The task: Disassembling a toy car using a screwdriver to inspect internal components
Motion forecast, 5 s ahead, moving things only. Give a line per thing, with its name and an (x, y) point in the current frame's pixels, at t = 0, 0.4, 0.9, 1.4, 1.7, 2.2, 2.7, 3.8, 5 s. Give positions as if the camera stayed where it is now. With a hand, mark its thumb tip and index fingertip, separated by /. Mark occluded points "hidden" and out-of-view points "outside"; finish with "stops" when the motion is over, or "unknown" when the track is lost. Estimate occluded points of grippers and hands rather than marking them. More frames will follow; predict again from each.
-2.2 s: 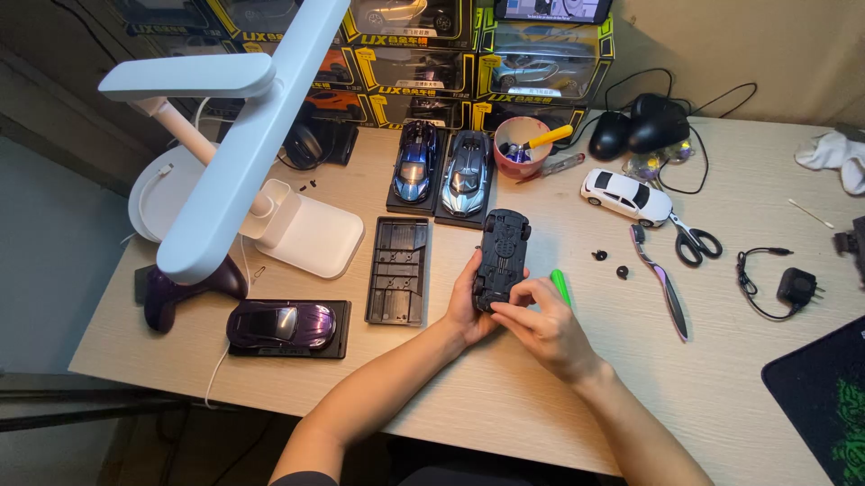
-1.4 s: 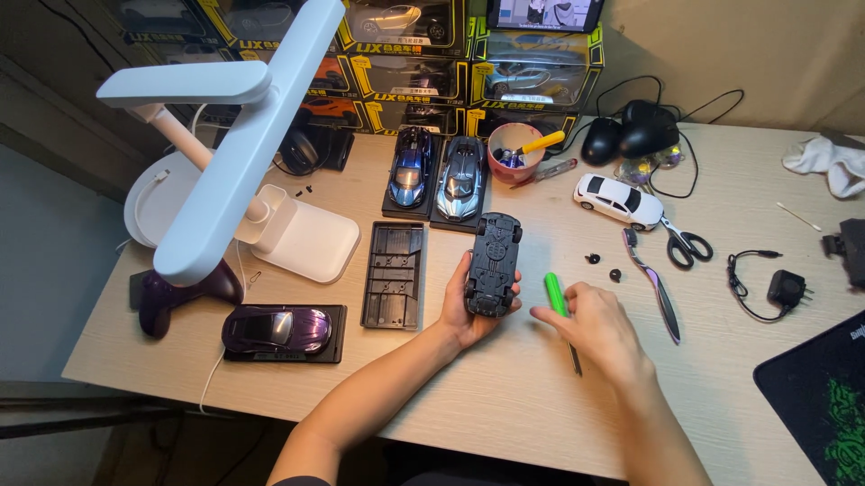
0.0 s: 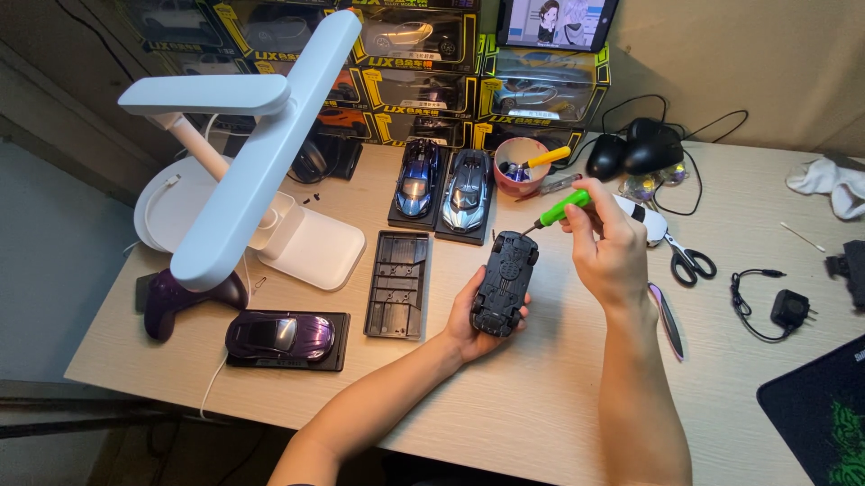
black toy car: (504, 283) (504, 284) (511, 288) (516, 295) (518, 295) (517, 296) (515, 298) (512, 292) (511, 291)
green-handled screwdriver: (558, 212) (556, 215) (571, 231) (577, 231) (581, 227) (586, 232) (595, 238) (574, 224) (558, 218)
left hand: (480, 264)/(521, 285) (483, 265)/(522, 284) (491, 272)/(526, 294) (497, 275)/(533, 300) (500, 276)/(533, 302) (499, 274)/(533, 303) (497, 276)/(532, 307) (492, 273)/(531, 297) (491, 273)/(529, 296)
right hand: (574, 203)/(574, 187) (562, 206)/(567, 194) (566, 209)/(592, 222) (595, 213)/(599, 212) (593, 213)/(606, 209) (600, 210)/(616, 216) (586, 210)/(614, 232) (578, 201)/(609, 206) (554, 203)/(578, 191)

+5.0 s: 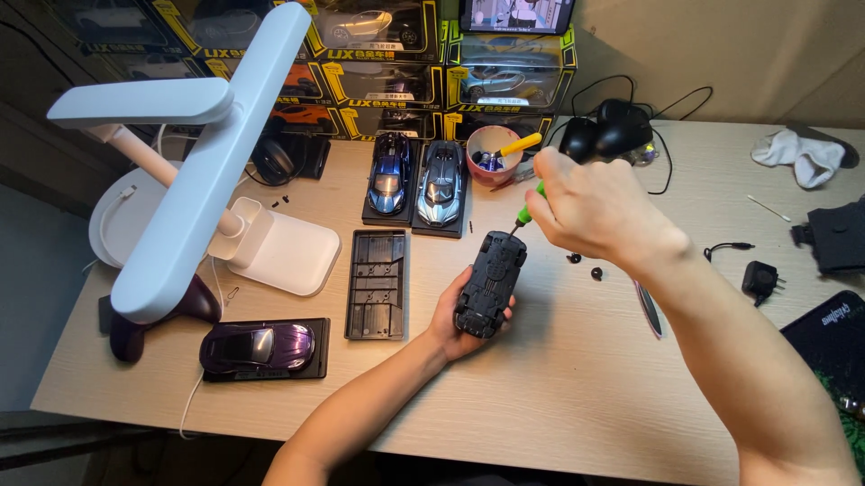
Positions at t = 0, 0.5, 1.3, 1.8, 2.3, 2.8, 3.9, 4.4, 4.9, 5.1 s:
right hand: (526, 193)/(549, 179) (523, 180)/(553, 192) (528, 189)/(558, 182) (512, 192)/(557, 185) (523, 194)/(566, 190) (518, 188)/(548, 178) (538, 196)/(554, 187) (527, 200)/(554, 189) (523, 199)/(555, 192) (531, 188)/(569, 186)

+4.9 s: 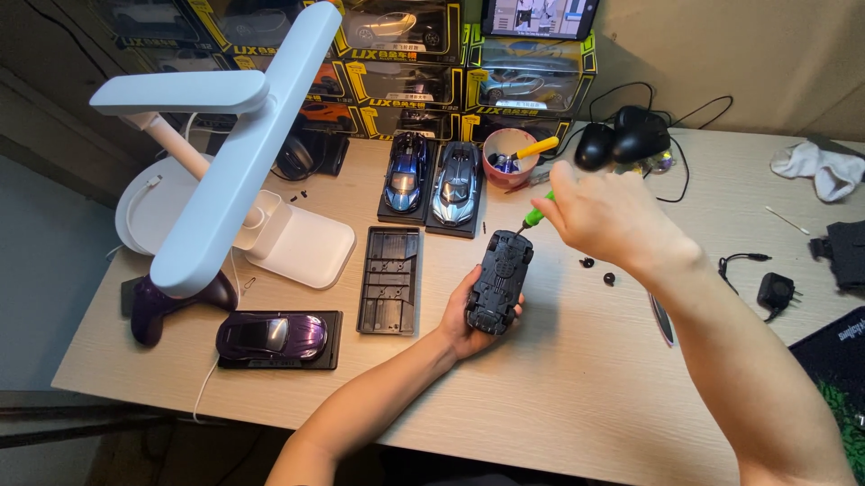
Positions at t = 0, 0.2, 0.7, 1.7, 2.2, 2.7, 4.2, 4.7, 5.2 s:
green-handled screwdriver: (537, 213) (550, 201) (520, 284) (501, 302) (507, 303) (507, 300) (503, 309) (515, 309) (518, 304)
left hand: (477, 264)/(516, 282) (476, 262)/(514, 277) (468, 255)/(506, 271) (470, 257)/(503, 262) (473, 258)/(508, 266) (475, 259)/(511, 267) (475, 259)/(509, 268) (477, 257)/(514, 266) (479, 262)/(513, 273)
right hand: (539, 200)/(572, 194) (548, 188)/(587, 189) (529, 276)/(525, 268) (499, 285)/(497, 282) (490, 295)/(523, 297) (503, 296)/(511, 290) (486, 294)/(494, 290) (508, 286)/(540, 297) (506, 287)/(548, 287)

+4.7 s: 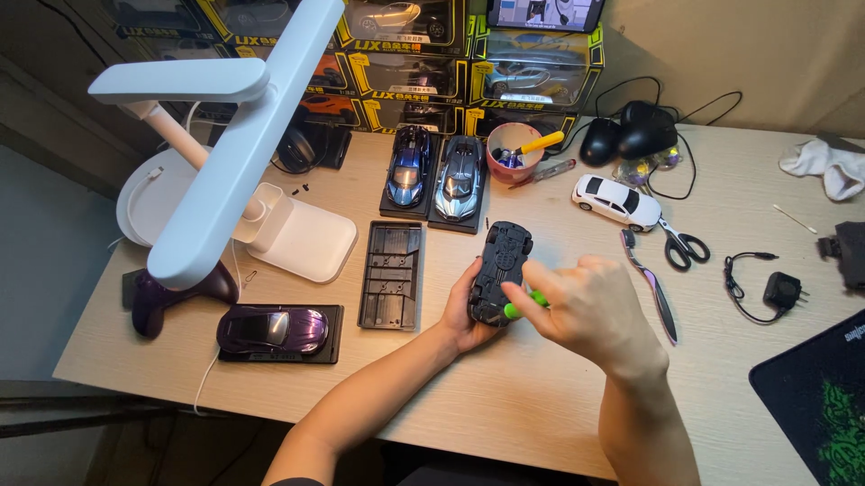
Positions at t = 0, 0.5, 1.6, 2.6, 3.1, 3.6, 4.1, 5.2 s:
green-handled screwdriver: (518, 308) (520, 303) (514, 303) (506, 306) (510, 313) (510, 307) (510, 309) (502, 319)
right hand: (511, 284)/(543, 296) (509, 285)/(551, 286) (489, 312)/(509, 287) (495, 306)/(519, 300) (506, 315)/(518, 305) (509, 308)/(522, 298) (502, 313)/(520, 299) (485, 326)/(515, 319)

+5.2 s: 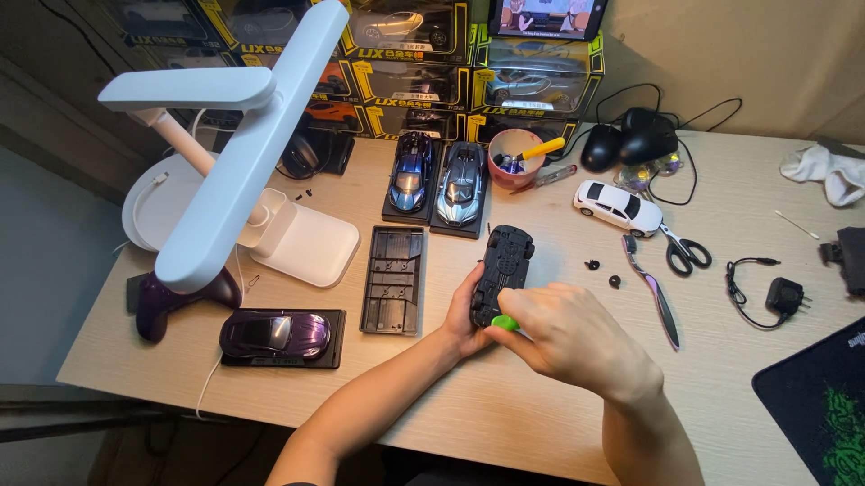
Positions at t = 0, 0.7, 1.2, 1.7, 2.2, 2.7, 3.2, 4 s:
black toy car: (501, 277) (501, 278) (502, 277) (499, 277) (499, 276) (496, 276) (373, 211) (368, 210)
green-handled screwdriver: (504, 323) (511, 328) (525, 320) (600, 254) (552, 264) (539, 261) (536, 268) (536, 268)
black plastic display base: (393, 281) (393, 281) (393, 281) (393, 281) (393, 281) (393, 281) (395, 302) (393, 294)
left hand: (482, 262)/(515, 271) (481, 264)/(518, 273) (481, 262)/(520, 275) (479, 261)/(519, 273) (476, 259)/(516, 278) (471, 259)/(514, 278) (339, 203)/(399, 205) (334, 203)/(391, 203)
right hand: (487, 330)/(516, 323) (517, 340)/(514, 329) (506, 326)/(545, 319) (613, 268)/(615, 249) (564, 285)/(576, 278) (538, 273)/(564, 262) (403, 311)/(402, 303) (396, 338)/(402, 332)

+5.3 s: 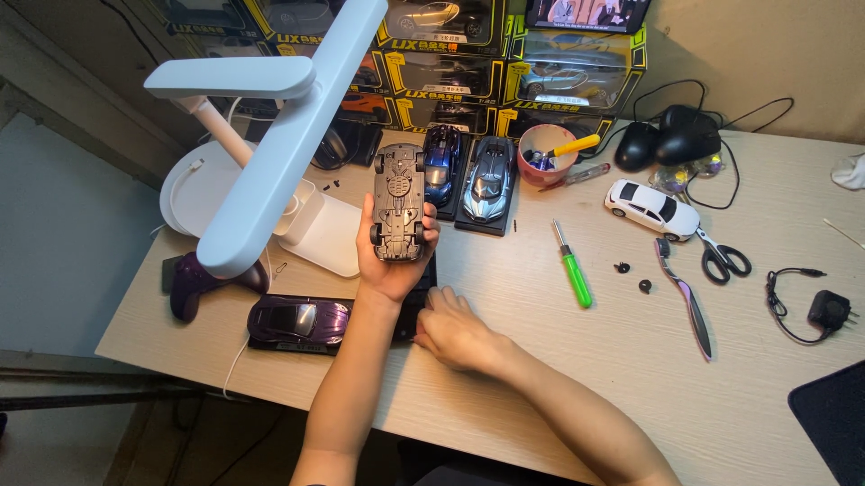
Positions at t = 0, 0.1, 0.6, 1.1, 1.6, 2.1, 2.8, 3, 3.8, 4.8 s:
black toy car: (399, 201) (399, 201) (404, 204) (407, 204) (417, 208) (500, 262) (497, 260) stops
black plastic display base: (419, 289) (419, 289) (429, 280) (437, 281) (447, 281) (438, 278) stops
left hand: (368, 194)/(423, 196) (368, 194)/(424, 196) (372, 194)/(426, 196) (376, 194)/(431, 196) (386, 198)/(439, 200) (473, 247)/(519, 261) (469, 245)/(518, 258) (467, 245)/(516, 256) stops
right hand: (416, 341)/(430, 333) (416, 339)/(430, 333) (420, 332)/(434, 326) (423, 336)/(440, 330) (450, 323)/(464, 320) (539, 254)/(535, 257) (516, 253)/(511, 258) (514, 253)/(509, 259) (514, 243)/(509, 252) (514, 243)/(536, 225)

